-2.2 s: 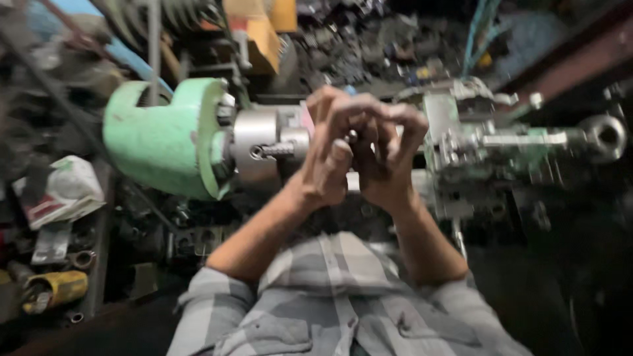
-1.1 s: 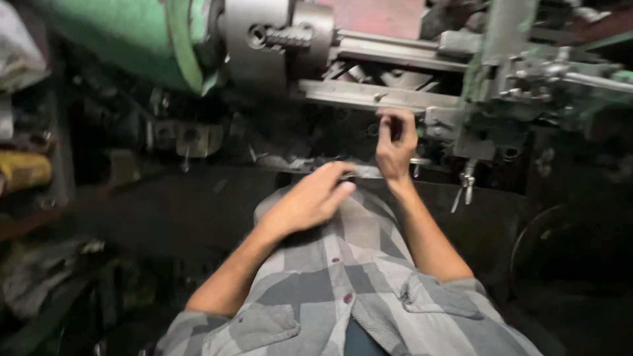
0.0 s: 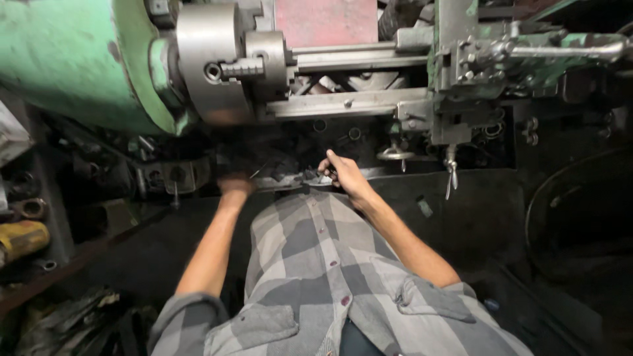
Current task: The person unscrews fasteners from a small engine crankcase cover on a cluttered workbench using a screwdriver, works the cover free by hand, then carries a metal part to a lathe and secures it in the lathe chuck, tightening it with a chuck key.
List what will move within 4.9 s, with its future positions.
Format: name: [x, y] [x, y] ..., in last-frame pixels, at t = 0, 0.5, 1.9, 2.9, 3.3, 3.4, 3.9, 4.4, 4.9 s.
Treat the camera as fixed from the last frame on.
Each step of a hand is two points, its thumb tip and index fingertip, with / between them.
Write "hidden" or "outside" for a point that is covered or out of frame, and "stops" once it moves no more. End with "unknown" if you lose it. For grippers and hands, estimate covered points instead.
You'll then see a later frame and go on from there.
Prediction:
steel T-handle chuck key: [254, 175] [308, 185] [271, 42] [255, 44] [252, 46] [252, 45] [254, 49] [265, 34] [260, 45]
small metal pin workpiece: [324, 172] hidden [307, 66] [304, 67] stops
left hand: [255, 178]/[246, 171] [295, 194]/[296, 184] [246, 53]/[260, 30] [266, 60]/[258, 10] [265, 44]/outside [263, 43]/outside [257, 35]/[239, 10] [259, 58]/[268, 16] [254, 67]/[248, 32]
right hand: [329, 153]/[323, 170] [311, 130]/[306, 145] [309, 70]/[308, 64] [304, 74]/[302, 65] [303, 75]/[303, 67] [303, 75]/[303, 66] [303, 74]/[303, 66] [304, 64]/[303, 38] outside

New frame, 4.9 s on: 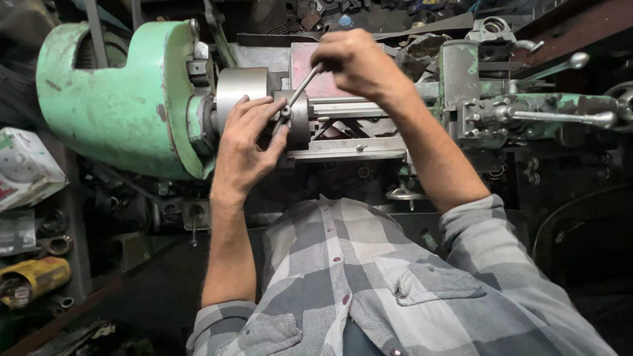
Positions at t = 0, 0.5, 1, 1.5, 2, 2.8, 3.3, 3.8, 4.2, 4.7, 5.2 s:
steel T-handle chuck key: [289, 107] [299, 148] [299, 158] [285, 166] [342, 110] [352, 110] [385, 113] [378, 120] [371, 124] [346, 116] [347, 100]
round steel lathe chuck: [253, 99] [253, 111] [254, 118] stops
left hand: [284, 128]/[281, 100] [275, 161]/[287, 148] [279, 170]/[291, 161] [253, 190]/[254, 194] [221, 224]/[180, 213] [219, 213]/[179, 211] [216, 199]/[196, 194] [214, 127]/[193, 108] [234, 103]/[193, 84] [234, 135]/[211, 143] [218, 194]/[207, 195]
right hand: [327, 61]/[311, 66] [344, 129]/[345, 125] [334, 91]/[356, 35] [292, 187]/[279, 170] [344, 119]/[343, 107] [351, 121]/[351, 108] [377, 112]/[380, 112] [369, 123]/[370, 123] [360, 129]/[361, 126] [343, 129]/[340, 121] [339, 111]/[338, 99]

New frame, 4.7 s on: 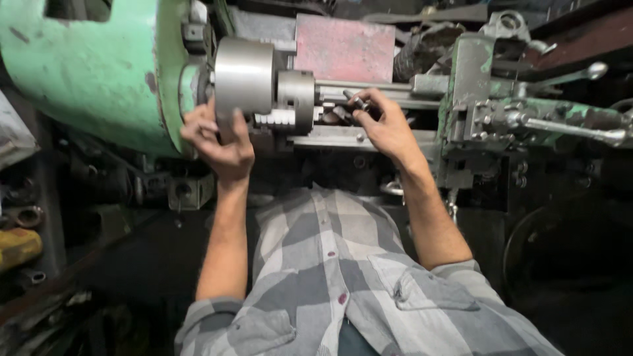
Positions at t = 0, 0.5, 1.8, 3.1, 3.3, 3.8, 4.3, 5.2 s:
steel T-handle chuck key: [358, 102] [362, 84] [391, 109] [365, 155] [367, 154] [379, 116] [361, 90] [369, 84]
left hand: [237, 111]/[211, 117] [212, 172]/[201, 172] [205, 192]/[176, 178] [240, 16]/[233, 38] [232, 27]/[229, 30] [227, 97]/[211, 76] [242, 152]/[230, 156] [209, 191]/[170, 180]
right hand: [353, 115]/[351, 107] [352, 95]/[352, 82] [382, 116]/[381, 109] [349, 163]/[353, 157] [352, 162]/[357, 155] [363, 122]/[362, 116] [352, 97]/[351, 88] [359, 91]/[359, 78]

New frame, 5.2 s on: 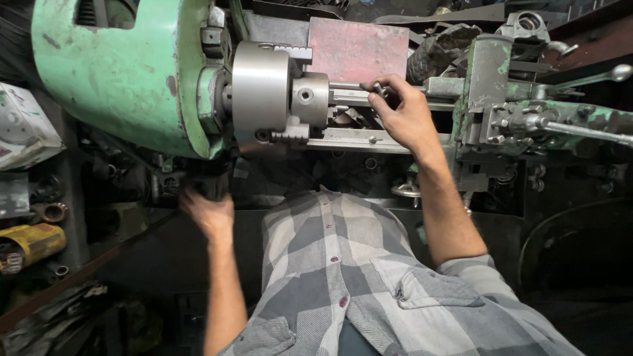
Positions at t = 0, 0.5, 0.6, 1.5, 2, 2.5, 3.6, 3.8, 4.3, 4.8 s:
steel T-handle chuck key: [381, 91] [394, 99] [392, 99] [383, 91] [384, 89] [392, 94] [383, 104] [381, 105] [384, 88] [387, 89]
left hand: [219, 193]/[182, 181] [223, 165]/[220, 164] [227, 157]/[223, 154] [244, 167]/[231, 161] [221, 201]/[176, 184] [222, 189]/[193, 177] [245, 156]/[246, 145] [239, 130]/[234, 138] [249, 138]/[235, 121] [226, 191]/[177, 177]
right hand: [370, 98]/[370, 85] [384, 107]/[383, 97] [384, 108]/[384, 98] [376, 98]/[374, 91] [375, 97]/[377, 87] [383, 100]/[383, 92] [375, 111]/[374, 102] [374, 114]/[373, 104] [376, 97]/[376, 87] [376, 96]/[377, 85]

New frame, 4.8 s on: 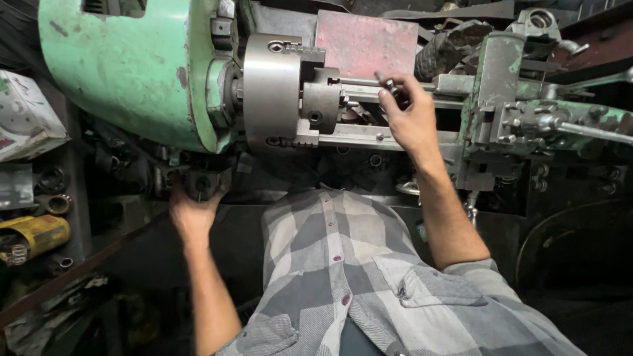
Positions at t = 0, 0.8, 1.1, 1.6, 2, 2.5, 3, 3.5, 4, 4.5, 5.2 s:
steel T-handle chuck key: [390, 86] [403, 92] [406, 97] [406, 100] [386, 103] [380, 97] [408, 95] [374, 182] [373, 160] [383, 150] [385, 133]
left hand: [226, 186]/[177, 171] [223, 192]/[182, 180] [236, 163]/[231, 160] [239, 153]/[234, 145] [253, 150]/[252, 145] [239, 172]/[224, 166] [228, 182]/[189, 172] [228, 161]/[228, 156] [227, 127]/[222, 111] [258, 61]/[238, 48] [258, 158]/[246, 153]
right hand: [378, 93]/[380, 82] [396, 100]/[397, 89] [398, 103]/[399, 92] [398, 105]/[399, 94] [381, 111]/[381, 101] [371, 106]/[372, 93] [416, 90]/[411, 85] [379, 159]/[378, 174] [385, 144]/[375, 159] [394, 139]/[384, 147] [389, 130]/[384, 132]

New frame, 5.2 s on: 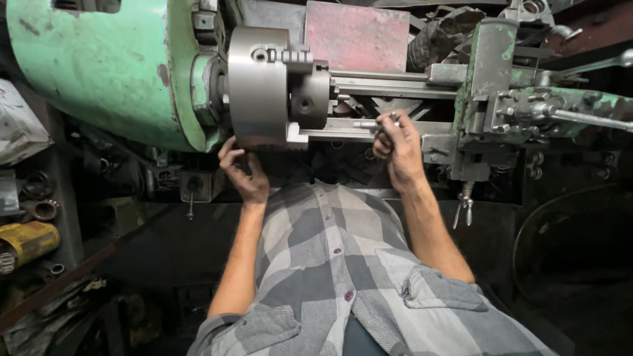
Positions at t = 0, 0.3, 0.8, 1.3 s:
steel T-handle chuck key: [381, 124] [384, 99] [399, 96] [399, 91]
left hand: [253, 153]/[240, 149] [247, 149]/[228, 139] [219, 183]/[179, 172] [212, 185]/[174, 173]
right hand: [385, 120]/[380, 123] [377, 109]/[376, 99] [394, 106]/[394, 93] [393, 100]/[394, 88]

